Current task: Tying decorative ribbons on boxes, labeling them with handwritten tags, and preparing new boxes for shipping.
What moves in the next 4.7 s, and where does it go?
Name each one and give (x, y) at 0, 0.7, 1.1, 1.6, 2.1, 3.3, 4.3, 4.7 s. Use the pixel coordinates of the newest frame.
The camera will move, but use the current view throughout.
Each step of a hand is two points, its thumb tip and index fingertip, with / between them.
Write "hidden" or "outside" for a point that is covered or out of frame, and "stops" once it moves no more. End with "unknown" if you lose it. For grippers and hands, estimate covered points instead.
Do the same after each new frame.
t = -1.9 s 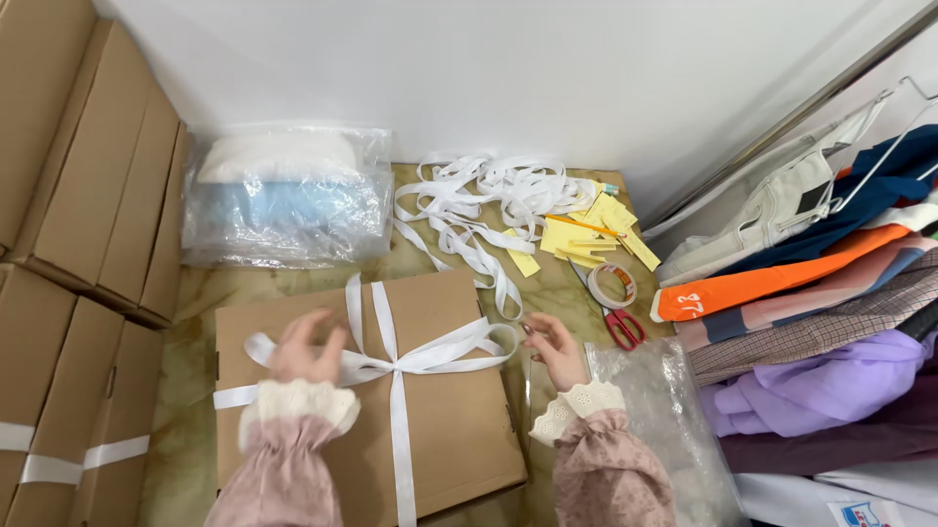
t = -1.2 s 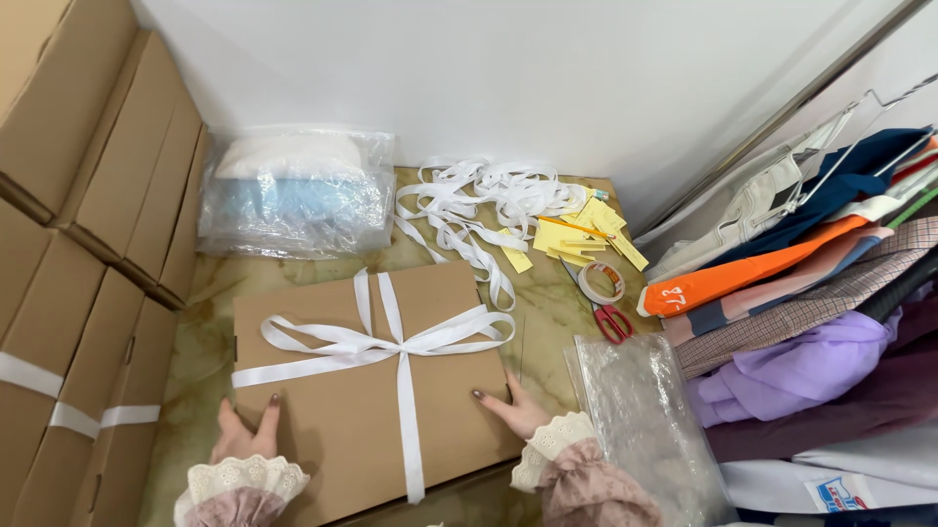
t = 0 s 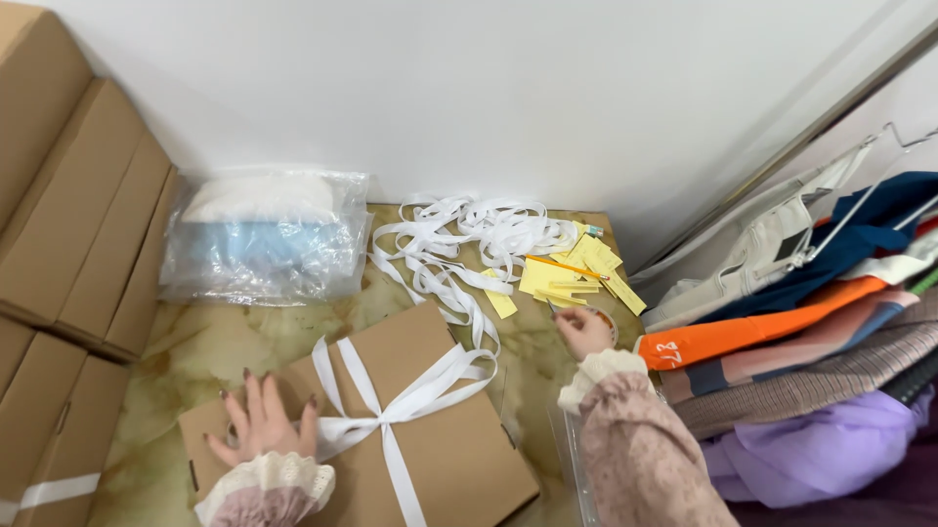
yellow sticky note pad: (545, 278) (545, 278) (545, 278) (545, 278) (550, 271) (523, 299) (374, 462) (384, 464)
left hand: (309, 405)/(267, 377) (334, 379)/(300, 356) (334, 378)/(300, 355) (335, 381)/(301, 356) (334, 383)/(301, 356) (338, 398)/(312, 368) (366, 466)/(368, 473) (382, 466)/(385, 478)
right hand: (556, 321)/(555, 318) (512, 299)/(521, 290) (531, 296)/(538, 276) (532, 292)/(533, 278) (538, 293)/(535, 276) (561, 308)/(558, 303) (409, 466)/(414, 413) (398, 473)/(409, 415)

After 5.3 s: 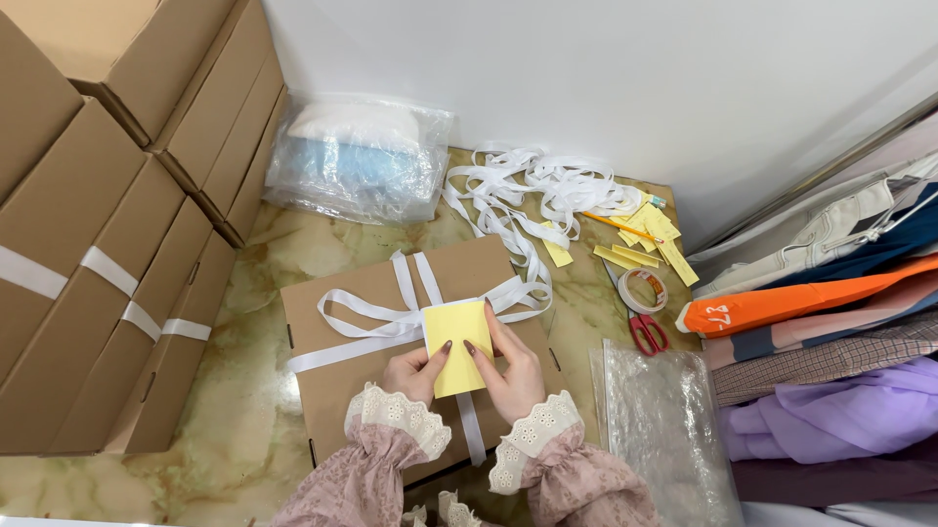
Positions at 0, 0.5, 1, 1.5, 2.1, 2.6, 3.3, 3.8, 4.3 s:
yellow sticky note pad: (457, 347) (458, 348) (459, 350) (457, 328) (463, 351) (498, 347) (488, 334) (528, 331) (601, 266)
single yellow note: hidden hidden hidden hidden hidden (462, 377) (467, 331) (494, 347) (474, 295)
left hand: (456, 348)/(456, 362) (455, 350)/(455, 364) (454, 348)/(450, 360) (472, 346)/(447, 345) (449, 335)/(442, 355) (455, 337)/(447, 357) (470, 320)/(458, 342) (483, 310)/(468, 337) (459, 289)/(445, 314)
right hand: (472, 347)/(487, 305) (470, 347)/(479, 311) (488, 330)/(467, 331) (479, 337)/(455, 333) (471, 347)/(460, 327) (520, 323)/(532, 290) (482, 324)/(492, 320) (526, 295)/(520, 298) (625, 252)/(619, 265)

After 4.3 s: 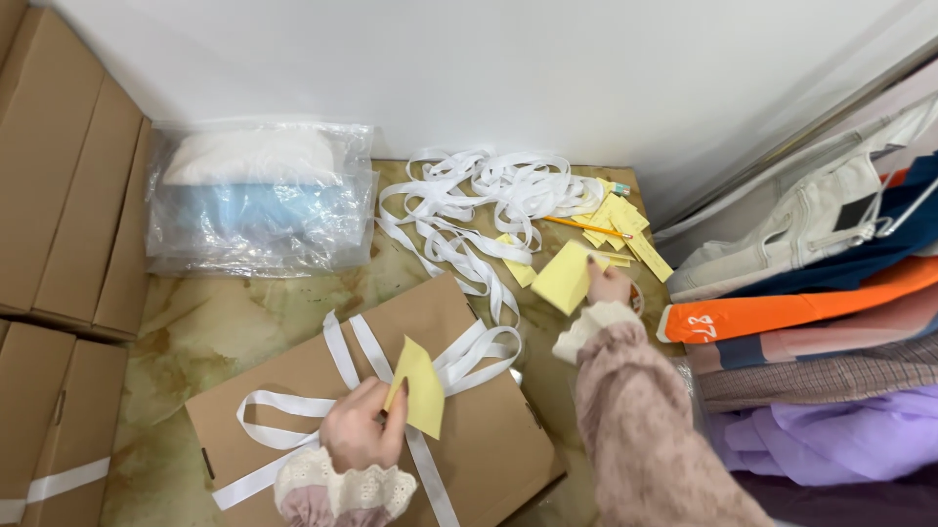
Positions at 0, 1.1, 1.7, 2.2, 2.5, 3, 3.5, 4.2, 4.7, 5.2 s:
yellow sticky note pad: (567, 275) (560, 239) stops
single yellow note: (419, 388) (462, 448) (456, 486) (391, 503) (356, 505) (352, 454) (327, 391) (318, 447) (311, 449) (307, 448)
left hand: (399, 384)/(386, 422) outside/(460, 487) (411, 476)/(412, 481) (327, 503)/(336, 507) (283, 517)/(292, 516) (272, 495)/(240, 485) (278, 487)/(259, 488) (266, 490)/(253, 500) (263, 517)/(251, 496) (275, 516)/(255, 480)
right hand: (591, 260)/(587, 273) (470, 419)/(463, 414) (441, 471)/(433, 465) (374, 501)/(363, 492) (338, 498)/(329, 485) (337, 448)/(337, 440) (325, 390)/(327, 376) (305, 433)/(298, 427) (300, 432)/(293, 427) (297, 440)/(283, 414)

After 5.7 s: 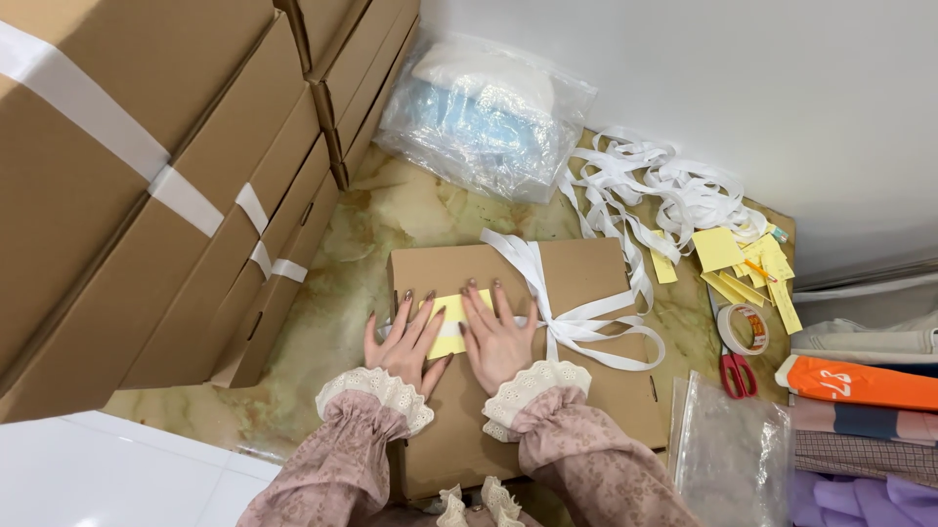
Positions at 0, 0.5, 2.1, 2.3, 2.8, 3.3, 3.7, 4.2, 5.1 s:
orange pencil: (756, 269) (756, 269) (743, 279) (755, 282) (750, 312) (579, 321) (518, 314) (509, 282) (496, 270)
left hand: (450, 357)/(443, 318) (450, 334)/(444, 302) unknown
right hand: (467, 325)/(463, 294) (481, 316)/(481, 286) (744, 280)/(747, 282) (757, 292)/(762, 295) (759, 358)/(759, 355) (595, 356)/(589, 313) (528, 351)/(507, 304) (584, 284)/(542, 292) (497, 271)/(493, 262)

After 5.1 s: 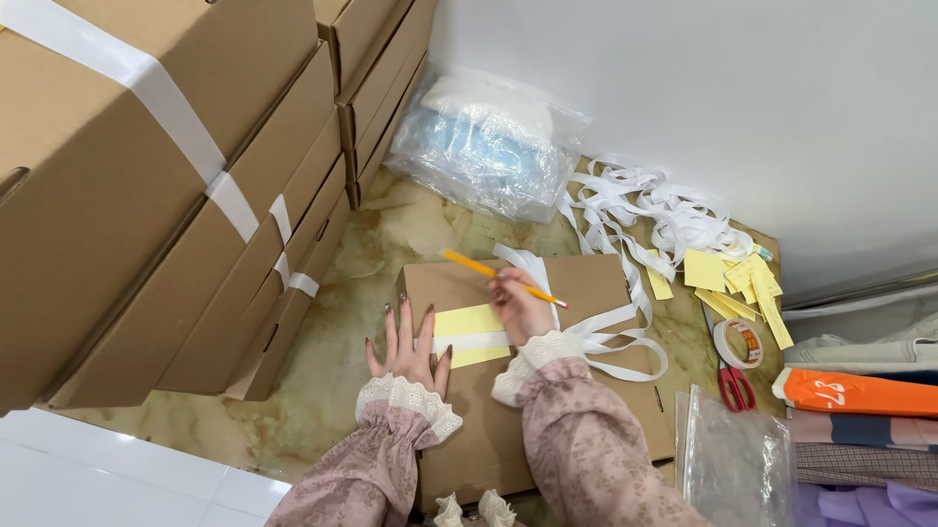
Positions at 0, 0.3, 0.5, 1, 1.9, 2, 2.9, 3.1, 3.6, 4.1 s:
orange pencil: (504, 278) (501, 306) (499, 300) (501, 299) (513, 302) (514, 312) (499, 309) stops
right hand: (505, 280)/(501, 271) (492, 279)/(501, 293) (504, 278)/(482, 281) (486, 282)/(477, 307) (458, 287)/(449, 294) (452, 297)/(449, 294) (439, 294)/(451, 316) stops

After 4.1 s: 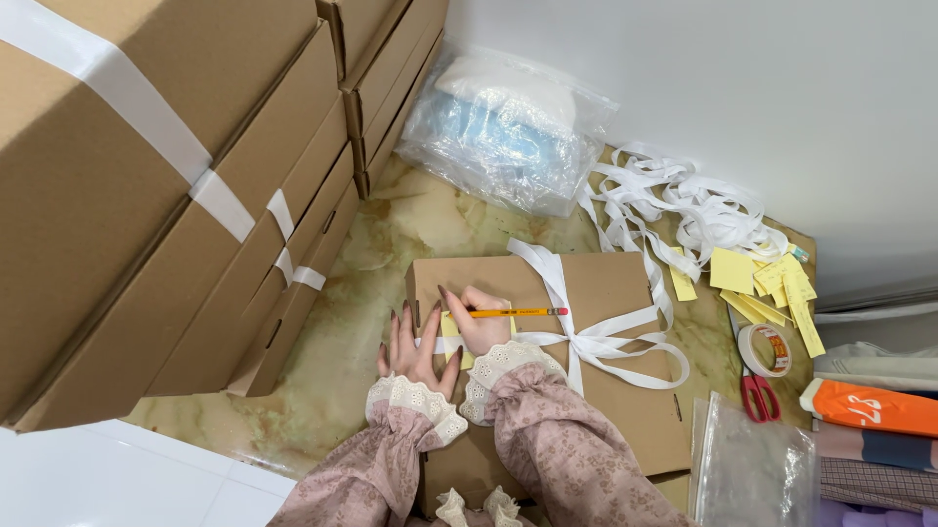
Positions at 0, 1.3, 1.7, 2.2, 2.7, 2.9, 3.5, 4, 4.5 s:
orange pencil: (509, 312) (518, 314) (515, 310) (516, 312) (518, 313) (519, 311) (524, 317) stops

